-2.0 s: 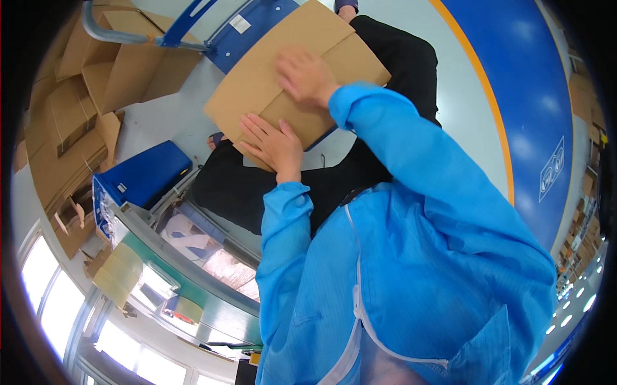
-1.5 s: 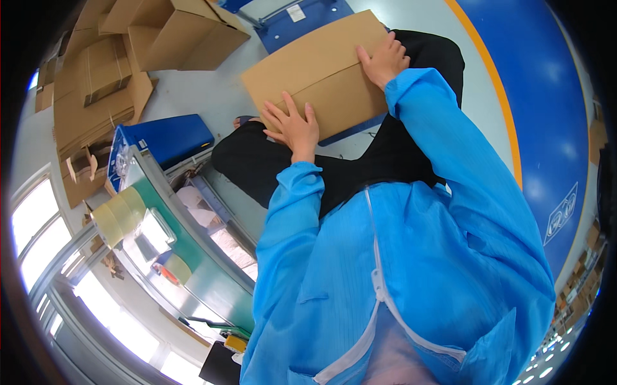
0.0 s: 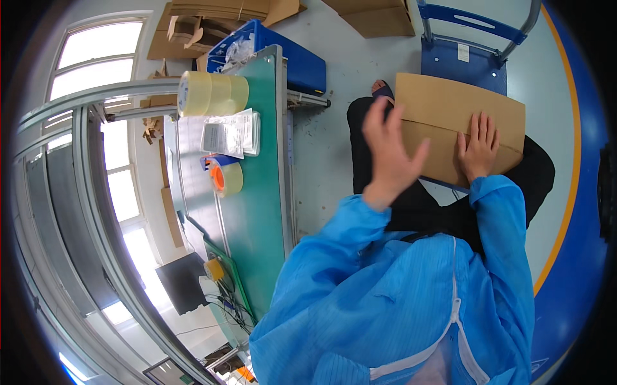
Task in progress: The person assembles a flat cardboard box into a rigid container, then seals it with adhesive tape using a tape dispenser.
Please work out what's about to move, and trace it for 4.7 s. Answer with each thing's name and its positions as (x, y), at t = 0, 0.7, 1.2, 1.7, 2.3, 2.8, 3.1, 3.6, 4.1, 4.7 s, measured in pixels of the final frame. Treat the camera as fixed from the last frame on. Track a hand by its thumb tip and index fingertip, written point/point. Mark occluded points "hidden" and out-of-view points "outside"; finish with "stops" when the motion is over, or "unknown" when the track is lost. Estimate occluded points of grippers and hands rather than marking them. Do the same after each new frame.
sheet of white printed labels: (223, 138) (223, 138) (456, 127) (462, 141) (454, 165) (453, 165) (449, 161) (449, 164) (449, 161) (452, 160)
left hand: (424, 142)/(398, 105) (233, 157)/(231, 152) (440, 148)/(443, 146) (451, 154)/(454, 135) (458, 139)/(456, 135) (456, 140)/(452, 138) (453, 131)/(452, 133) unknown
right hand: (464, 132)/(476, 113) (465, 133)/(477, 115) (474, 134)/(480, 125) (465, 140)/(474, 124) (463, 143)/(466, 141) (472, 137)/(467, 140) (466, 141)/(461, 139) (457, 148)/(457, 143) (457, 144)/(457, 143) (472, 136)/(463, 140)

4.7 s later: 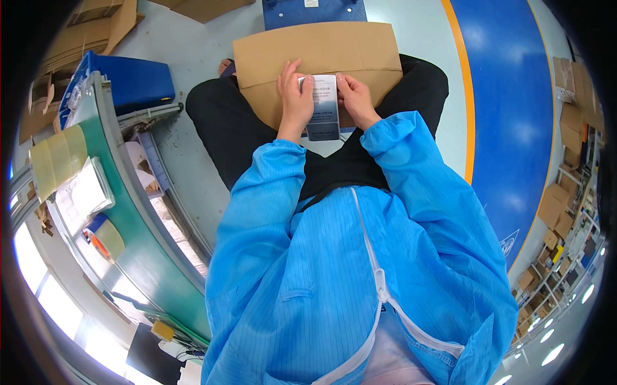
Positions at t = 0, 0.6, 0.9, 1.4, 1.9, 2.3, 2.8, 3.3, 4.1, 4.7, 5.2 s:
left hand: (312, 77)/(310, 80) (312, 77)/(309, 78) (310, 77)/(309, 79) (310, 78)/(307, 81) (321, 84)/(314, 84) (321, 86)/(313, 87) (324, 85)/(314, 84) (319, 85)/(309, 88) (319, 87)/(307, 95) (319, 86)/(310, 92) (313, 82)/(307, 89)
right hand: (338, 75)/(329, 83) (330, 88)/(327, 82) (328, 93)/(325, 85) (343, 74)/(340, 74) (332, 80)/(335, 87) (329, 85)/(329, 86) (330, 82)/(328, 81) (329, 82)/(330, 78) (328, 82)/(328, 83) (332, 79)/(332, 81) (331, 73)/(331, 83)

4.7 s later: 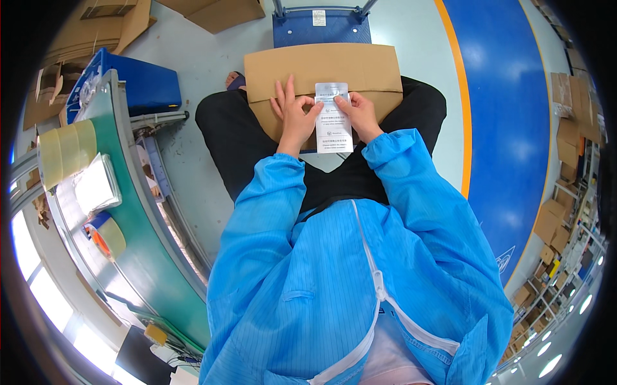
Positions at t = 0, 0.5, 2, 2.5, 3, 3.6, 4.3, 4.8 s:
sheet of white printed labels: (334, 118) (330, 116) (330, 117) (332, 113) (331, 112) (332, 113) (253, 127) (88, 192)
small white printed sticker: hidden hidden hidden (328, 90) (327, 90) (328, 91) (332, 63) (332, 63)
left hand: (323, 105)/(314, 110) (318, 101)/(311, 107) (315, 100)/(307, 106) (314, 100)/(304, 105) (317, 107)/(311, 114) (316, 107)/(311, 114) (214, 130)/(213, 128) (102, 229)/(97, 242)
right hand: (335, 98)/(335, 100) (335, 92)/(334, 101) (333, 89)/(334, 101) (338, 104)/(336, 117) (338, 106)/(338, 117) (340, 110)/(341, 120) (349, 98)/(346, 117) (337, 97)/(335, 115)

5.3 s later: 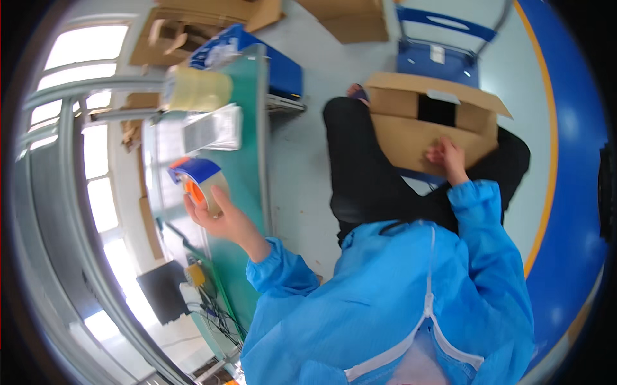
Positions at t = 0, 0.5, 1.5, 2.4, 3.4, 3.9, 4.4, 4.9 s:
blue and orange tape dispenser: (200, 183) (442, 154) (505, 109) (506, 121) (507, 124) (505, 121) (410, 93) (436, 114)
left hand: (216, 186)/(209, 192) (434, 176)/(426, 155) (400, 114)/(368, 97) (384, 113)/(364, 117) (386, 112)/(369, 113) (404, 120)/(360, 106) stops
right hand: (442, 133)/(434, 146) (463, 152)/(441, 146) (489, 110)/(501, 109) (494, 114)/(505, 129) (497, 115)/(503, 130) (492, 114)/(504, 126) (414, 86)/(416, 95) (437, 109)/(440, 116)

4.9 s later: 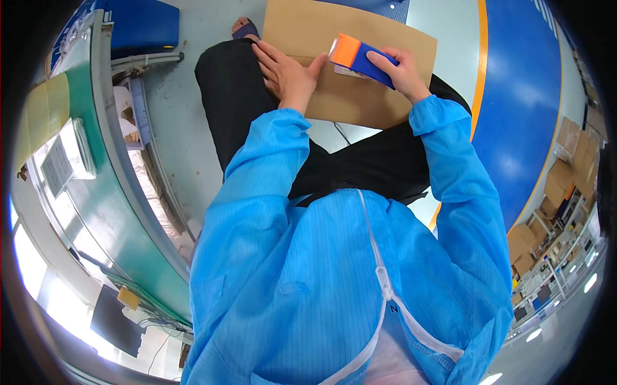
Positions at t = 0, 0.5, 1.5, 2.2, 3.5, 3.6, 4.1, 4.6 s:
blue and orange tape dispenser: (363, 61) (365, 63) (324, 50) (326, 48) (325, 50) (323, 49) (375, 61) (405, 73)
left hand: (323, 59)/(260, 44) (327, 43)/(327, 55) (262, 39)/(264, 49) (294, 50)/(264, 41) (315, 81)/(294, 42) (315, 80)/(293, 42) (314, 77)/(292, 38) (318, 76)/(297, 39)
right hand: (368, 56)/(369, 62) (368, 58)/(370, 61) (317, 47)/(341, 49) (319, 44)/(338, 47) (314, 46)/(335, 48) (315, 46)/(338, 50) (372, 58)/(386, 60) (401, 68)/(415, 69)

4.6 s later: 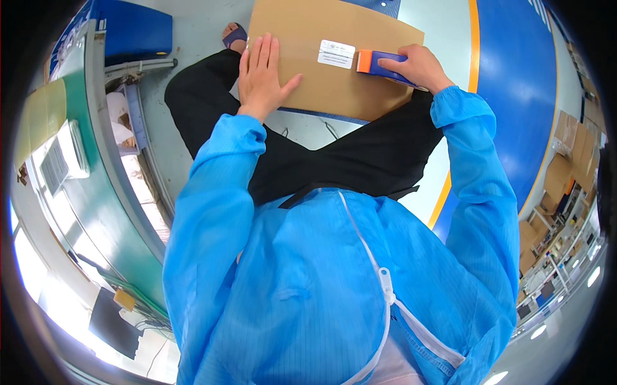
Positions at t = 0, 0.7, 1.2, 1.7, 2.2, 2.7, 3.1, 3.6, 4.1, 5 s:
brown cardboard box: (334, 58) (331, 61) (335, 63) (330, 59) (334, 59) (330, 54) (314, 48) (316, 47) (306, 48) (315, 40)
blue and orange tape dispenser: (388, 66) (404, 76) (435, 97) (431, 101) (432, 109) (429, 109) (455, 74) (418, 52) (408, 12) (410, 90)
left hand: (300, 74)/(278, 39) (363, 90)/(352, 53) (362, 91)/(353, 53) (401, 124)/(414, 92) (397, 123)/(411, 94) (395, 119)/(407, 93) (385, 117)/(385, 105) (247, 34)/(227, 40) (243, 67)/(227, 80) (399, 50)/(395, 59)
right hand: (383, 61)/(399, 62) (401, 72)/(414, 71) (432, 96)/(445, 94) (431, 99)/(442, 101) (432, 106)/(445, 105) (416, 102)/(423, 101) (448, 78)/(458, 87) (409, 53)/(420, 63) (401, 14)/(404, 19) (409, 105)/(412, 102)

